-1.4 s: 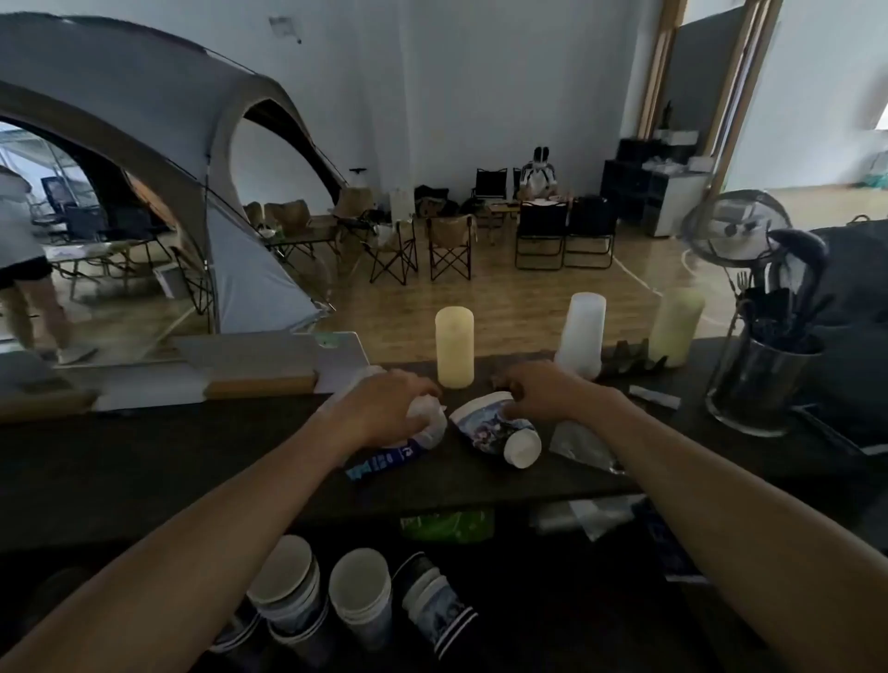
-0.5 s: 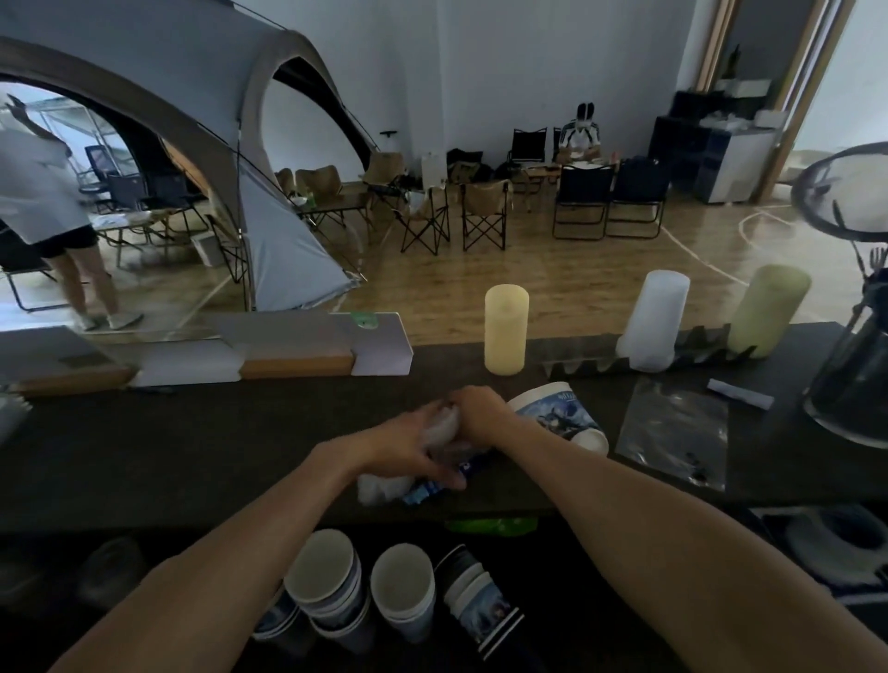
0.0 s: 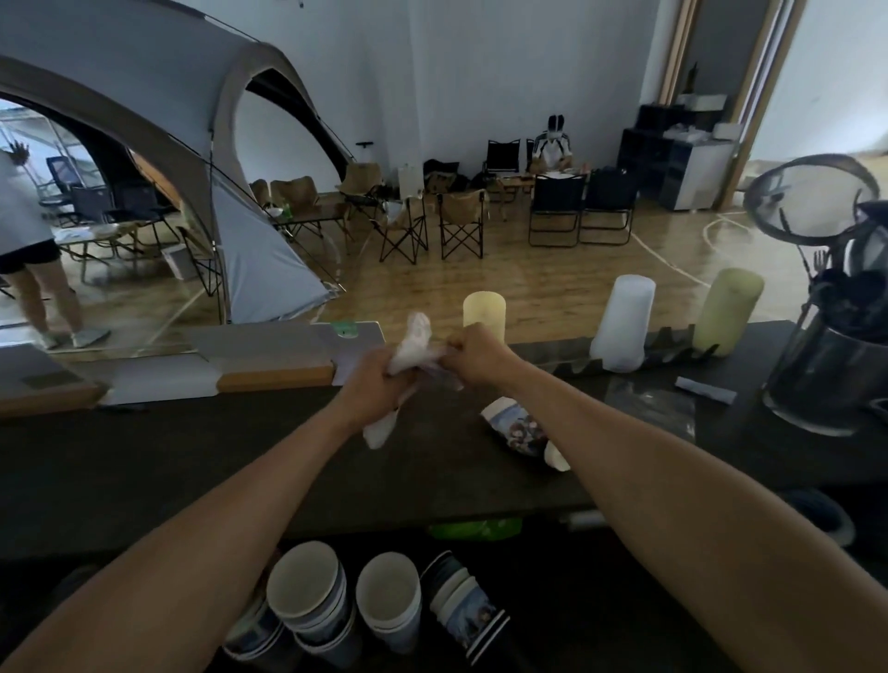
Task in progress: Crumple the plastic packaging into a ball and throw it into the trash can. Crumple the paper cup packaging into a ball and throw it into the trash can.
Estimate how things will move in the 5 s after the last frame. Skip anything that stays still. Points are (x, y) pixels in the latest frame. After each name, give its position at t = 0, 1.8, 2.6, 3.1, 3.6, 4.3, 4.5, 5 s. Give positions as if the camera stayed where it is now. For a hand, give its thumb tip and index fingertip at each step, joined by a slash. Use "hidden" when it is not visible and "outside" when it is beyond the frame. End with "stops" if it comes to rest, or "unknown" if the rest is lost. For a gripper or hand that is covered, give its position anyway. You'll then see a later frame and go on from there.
clear plastic bag: (652, 409) (652, 409) (652, 409) (672, 417) (591, 370) (609, 439) (831, 474) outside
small white paper strip: (705, 390) (705, 390) (705, 390) (683, 389) (633, 394) hidden hidden hidden
flattened printed paper cup: (524, 432) (524, 432) (524, 432) (524, 432) (524, 432) (635, 429) (825, 481) outside
left hand: (416, 371)/(424, 368) outside (852, 470)/(847, 439) (663, 429)/(647, 397) (575, 381)/(567, 379) (642, 440)/(599, 386) (848, 480)/(772, 412) outside
right hand: (441, 363)/(443, 369) outside outside (698, 392)/(692, 379) (631, 371)/(633, 369) (651, 430)/(653, 429) (844, 482)/(857, 492) outside

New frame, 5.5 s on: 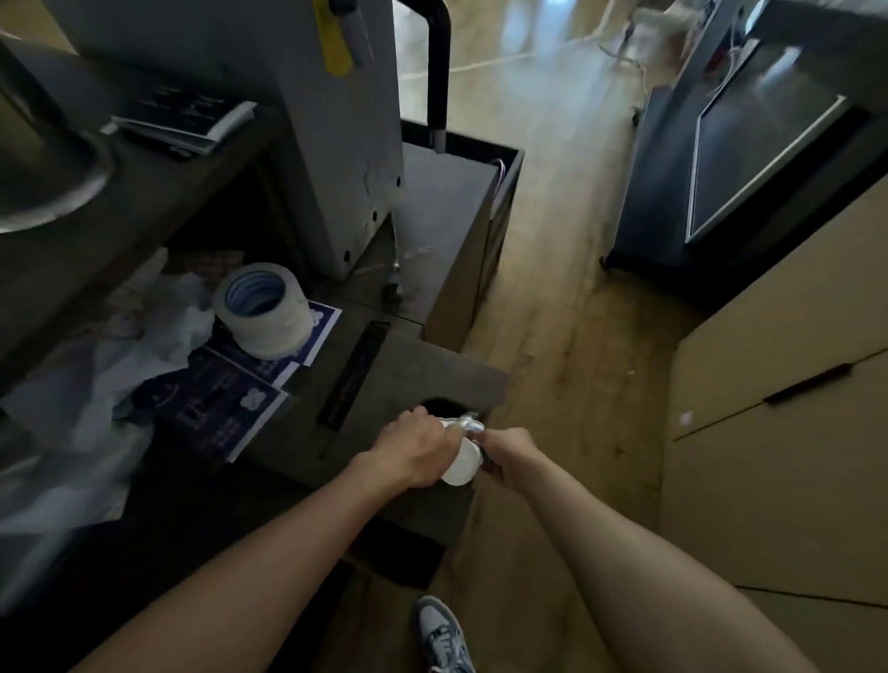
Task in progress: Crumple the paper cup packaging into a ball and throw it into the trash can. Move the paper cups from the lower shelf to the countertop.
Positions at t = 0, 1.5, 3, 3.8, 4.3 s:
left hand: (452, 419)/(436, 432) (332, 409)/(345, 370) unknown
right hand: (459, 437)/(470, 451) (374, 350)/(380, 360) unknown

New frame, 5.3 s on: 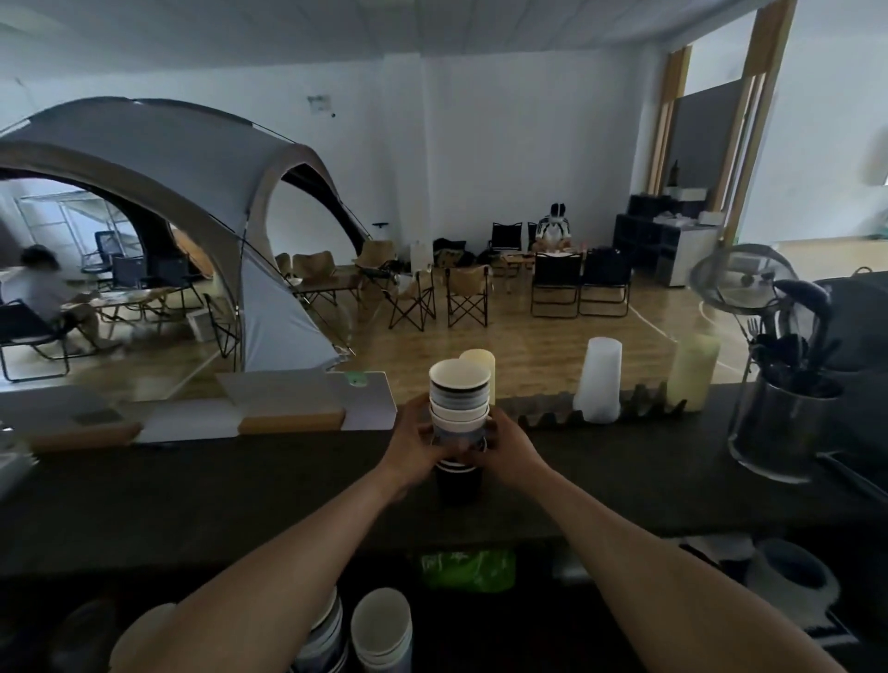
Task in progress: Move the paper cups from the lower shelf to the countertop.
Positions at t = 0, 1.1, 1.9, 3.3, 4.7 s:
short cup stack with clear base: (383, 630) (374, 648) (373, 536) (366, 443) (366, 443)
tall mixed cup stack with clear base: (322, 631) (322, 631) (322, 631) (302, 644) (545, 461)
left hand: (467, 446)/(435, 394) outside (352, 584)/(354, 530) (288, 671)/outside (533, 499)/(545, 468)
right hand: (459, 456)/(474, 410) outside/(411, 590) (363, 561)/(389, 482) (325, 666)/(348, 590) (548, 495)/(556, 446)

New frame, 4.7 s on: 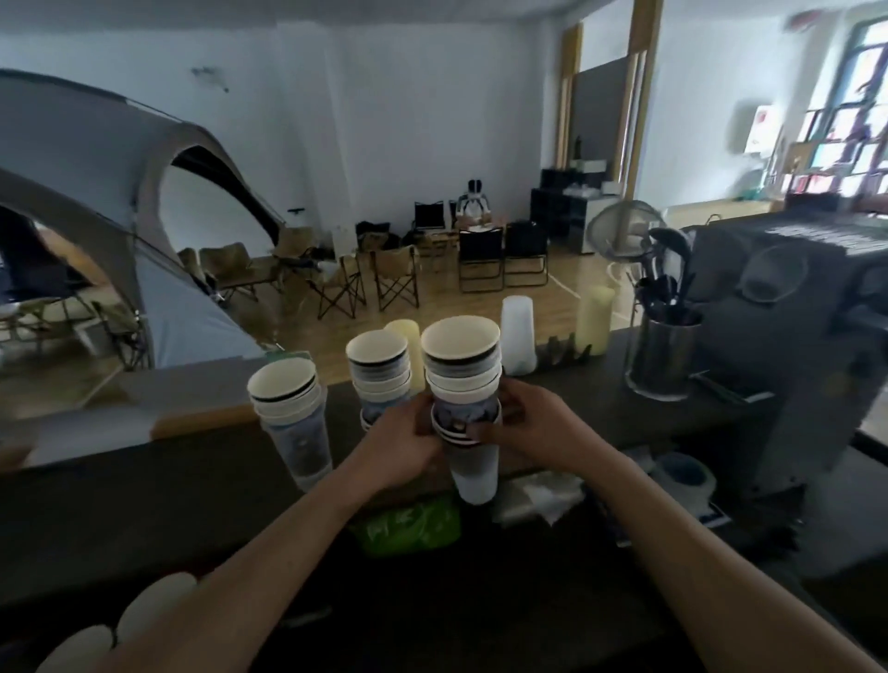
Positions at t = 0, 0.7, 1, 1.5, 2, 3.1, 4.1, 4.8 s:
tall mixed cup stack with clear base: (466, 407) (467, 368) (469, 376) stops
tall cup stack with blue print and clear base: (157, 608) (157, 608) (157, 608) (157, 608) (176, 640) (128, 399) (188, 417) (188, 417)
mixed cup stack with black base: (76, 654) (76, 654) (76, 654) (76, 654) (76, 654) (76, 654) (76, 654) outside
left hand: (453, 436)/(463, 409) (474, 402)/(459, 358) (429, 438)/(418, 423) (183, 604)/(157, 622) (198, 672)/(170, 620) (136, 400)/(106, 371) (116, 527)/(105, 511) (38, 654)/(65, 671)
right hand: (467, 431)/(474, 389) (477, 386)/(489, 381) (439, 448)/(442, 445) (242, 625)/(253, 572) outside/(202, 615) (127, 407)/(149, 391) (99, 598)/(120, 574) outside/(111, 648)

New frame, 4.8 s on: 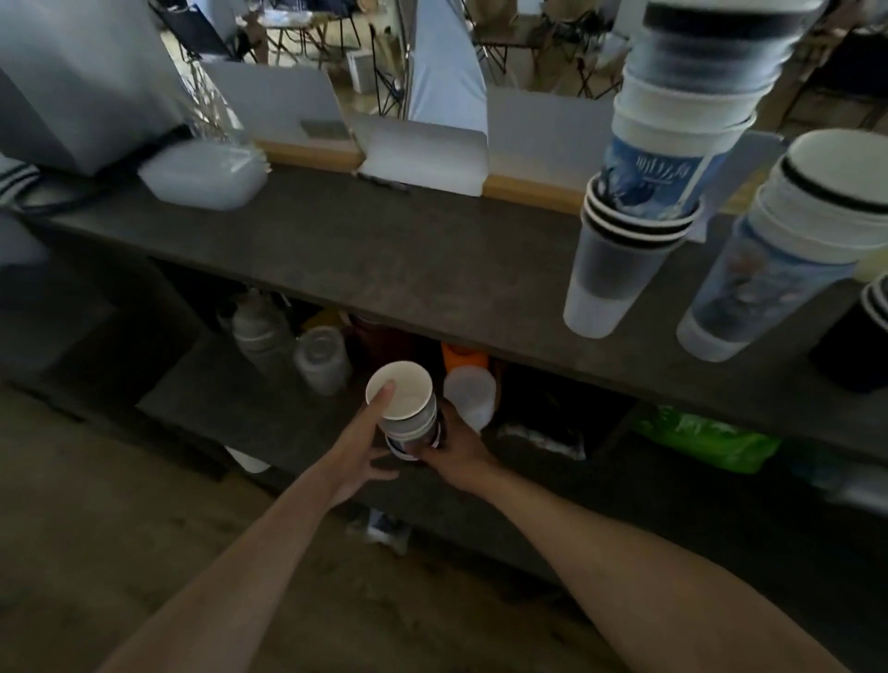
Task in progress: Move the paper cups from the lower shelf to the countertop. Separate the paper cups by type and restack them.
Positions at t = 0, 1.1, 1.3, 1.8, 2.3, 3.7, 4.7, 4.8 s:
mixed cup stack with black base: (407, 411) (489, 198) (493, 193) (496, 210) stops
left hand: (395, 379)/(389, 389) outside/(471, 84) outside/(497, 58) outside unknown
right hand: (402, 448)/(423, 391) (490, 247)/(524, 206) (504, 255)/(532, 215) outside unknown

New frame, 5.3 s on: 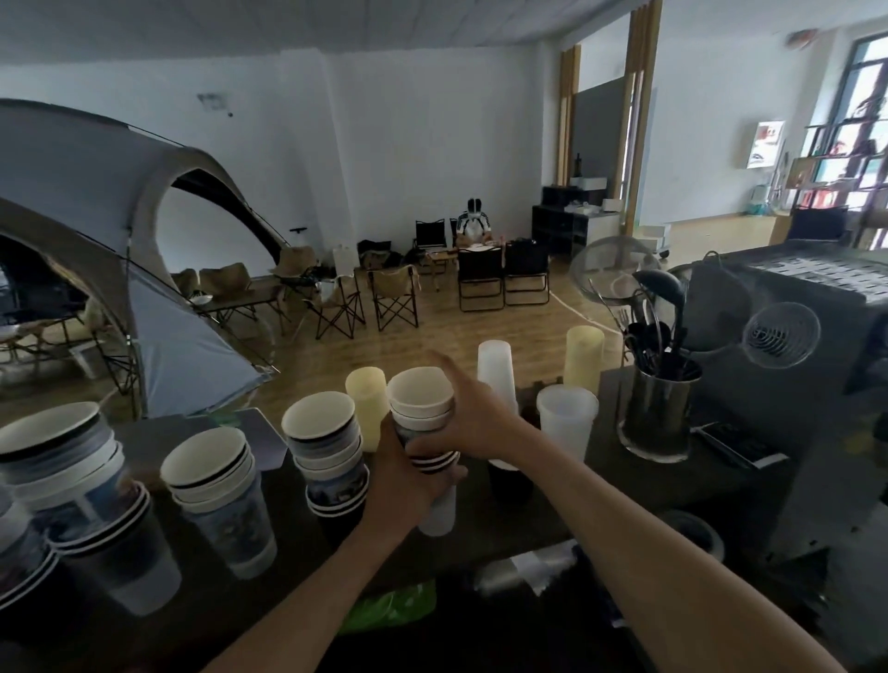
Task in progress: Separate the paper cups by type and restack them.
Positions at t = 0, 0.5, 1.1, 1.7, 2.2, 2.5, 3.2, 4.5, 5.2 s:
tall mixed cup stack with clear base: (427, 452) (417, 505) (401, 509) (420, 517) (428, 542) (408, 524) (510, 352) (570, 420) (570, 420)
printed paper cups: (422, 407) (463, 365) (415, 450) stops
nested black paper cups: hidden (412, 481) (395, 488) (412, 497) (488, 391) (503, 410) (493, 455) stops
left hand: (467, 469)/(416, 410) (446, 510)/(399, 441) (427, 518)/(389, 453) (449, 535)/(410, 471) (454, 535)/(440, 479) (428, 509)/(404, 446) (531, 324)/(479, 279) (571, 384)/(529, 349) (316, 442)/(297, 415)
right hand: (404, 450)/(430, 354) (447, 362)/(483, 306) (417, 457)/(439, 379) (403, 535)/(413, 446) (494, 381)/(504, 342) (485, 420)/(518, 369) (490, 463)/(515, 417) (609, 368)/(600, 348) (347, 424)/(349, 398)

